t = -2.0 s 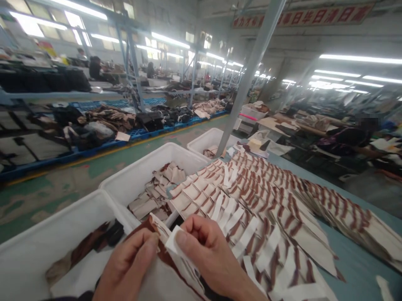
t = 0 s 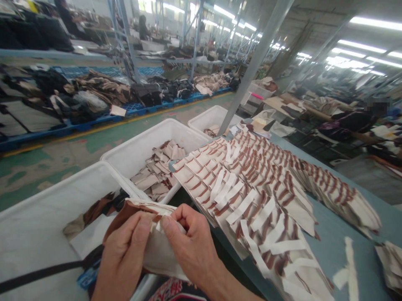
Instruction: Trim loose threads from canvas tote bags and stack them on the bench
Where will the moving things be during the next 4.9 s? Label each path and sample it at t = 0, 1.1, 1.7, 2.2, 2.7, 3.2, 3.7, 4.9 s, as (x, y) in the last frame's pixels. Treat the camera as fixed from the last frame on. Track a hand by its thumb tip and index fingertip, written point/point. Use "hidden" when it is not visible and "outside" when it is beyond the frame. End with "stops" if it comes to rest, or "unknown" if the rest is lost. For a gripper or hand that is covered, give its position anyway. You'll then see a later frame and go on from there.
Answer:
cream canvas bag with brown lining: (154, 244) (155, 254) (153, 261) (157, 263) (161, 265) (168, 264) (145, 256) (143, 272)
white fabric strip: (173, 227) (177, 259) (174, 260) (165, 280) (150, 282) (158, 255) hidden (161, 249)
left hand: (150, 216)/(157, 228) (157, 235)/(158, 242) (161, 233)/(161, 239) (150, 232)/(146, 230) (140, 237)/(154, 243) (143, 221)/(154, 218) unknown
right hand: (161, 220)/(168, 232) (143, 235)/(173, 241) (155, 210)/(171, 234) (132, 265)/(164, 235) (135, 257)/(179, 242) (163, 192)/(166, 220) (165, 190)/(169, 201) (155, 239)/(168, 254)

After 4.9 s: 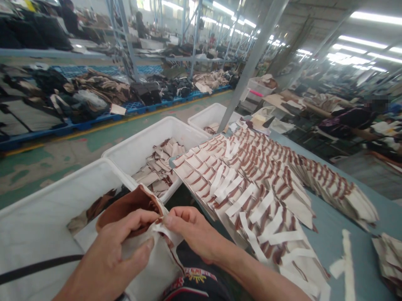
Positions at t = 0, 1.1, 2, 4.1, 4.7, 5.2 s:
cream canvas bag with brown lining: (146, 251) (166, 244) (157, 247) (144, 258) (148, 259) (154, 246)
white fabric strip: (162, 230) (171, 200) (173, 211) hidden hidden (189, 212)
left hand: (152, 233)/(160, 227) (158, 216)/(160, 231) unknown
right hand: (157, 218)/(169, 236) (156, 214)/(156, 210) (151, 227)/(165, 225) (152, 232)/(164, 239) (159, 230)/(159, 239) (161, 262)/(175, 225)

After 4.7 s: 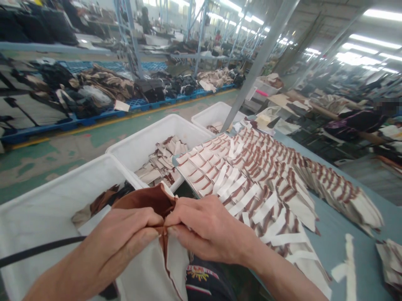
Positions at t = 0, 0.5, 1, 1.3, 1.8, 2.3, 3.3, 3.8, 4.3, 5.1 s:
cream canvas bag with brown lining: (157, 255) (163, 242) (168, 240) (192, 240) (191, 246) (187, 247) (175, 235) (184, 252) (192, 239) (163, 222)
white fabric strip: hidden (196, 210) (211, 203) (204, 208) (198, 201) (195, 205) (189, 210) (193, 206) (198, 202) (198, 222)
right hand: (168, 227)/(167, 235) (170, 258)/(182, 223) (188, 226)/(199, 219) (177, 233)/(186, 223) (179, 224)/(185, 214) (170, 230)/(181, 215) (175, 222)/(177, 223) (168, 228)/(177, 225) (173, 208)/(187, 215) (184, 223)/(186, 227)

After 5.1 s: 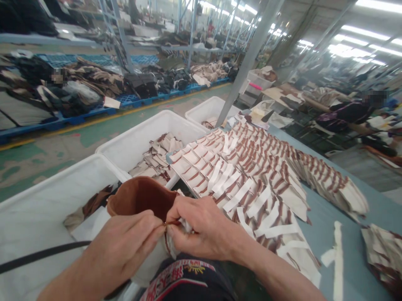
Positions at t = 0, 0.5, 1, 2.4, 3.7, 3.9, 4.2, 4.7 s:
cream canvas bag with brown lining: (148, 227) (172, 250) (167, 240) (170, 234) (173, 240) (174, 240) (173, 240) (170, 236)
white fabric strip: (186, 225) (191, 206) (194, 206) (191, 191) (185, 210) (184, 213) (188, 209) (183, 206)
right hand: (172, 226)/(173, 231) (169, 241)/(177, 213) (177, 236)/(188, 218) (167, 200)/(177, 195) (168, 223)/(173, 222) (171, 221)/(171, 224) (173, 220)/(174, 226) (172, 222)/(176, 226)

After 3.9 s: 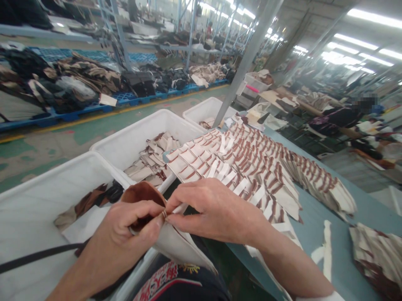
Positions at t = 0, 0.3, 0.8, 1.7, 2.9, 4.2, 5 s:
cream canvas bag with brown lining: (168, 236) (168, 235) (165, 232) (168, 223) (174, 243) (168, 239) (159, 239)
white fabric strip: (180, 209) (183, 205) (178, 202) (180, 202) (182, 222) (173, 217) (171, 226)
left hand: (158, 216)/(160, 236) (158, 216)/(160, 235) (161, 213)/(157, 229) (157, 210)/(155, 227) (167, 220)/(161, 233) (159, 230)/(164, 242) (154, 233)/(162, 250)
right hand: (166, 216)/(166, 220) (169, 215)/(169, 222) (167, 217)/(171, 221) (168, 211)/(170, 213) (163, 220)/(170, 213) (156, 241)/(171, 227) (162, 240)/(169, 234)

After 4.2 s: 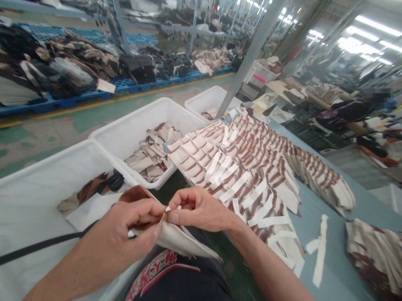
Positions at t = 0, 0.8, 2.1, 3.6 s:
cream canvas bag with brown lining: (168, 231) (159, 230) (168, 237) (176, 246)
white fabric strip: (174, 209) (171, 217) (172, 216) (169, 203)
left hand: (159, 221)/(164, 233) (153, 224)/(162, 240) (161, 212)/(159, 231) (184, 216)/(178, 235)
right hand: (155, 234)/(172, 218) (162, 231)/(169, 224) (169, 220)/(169, 216) (169, 196)/(160, 177)

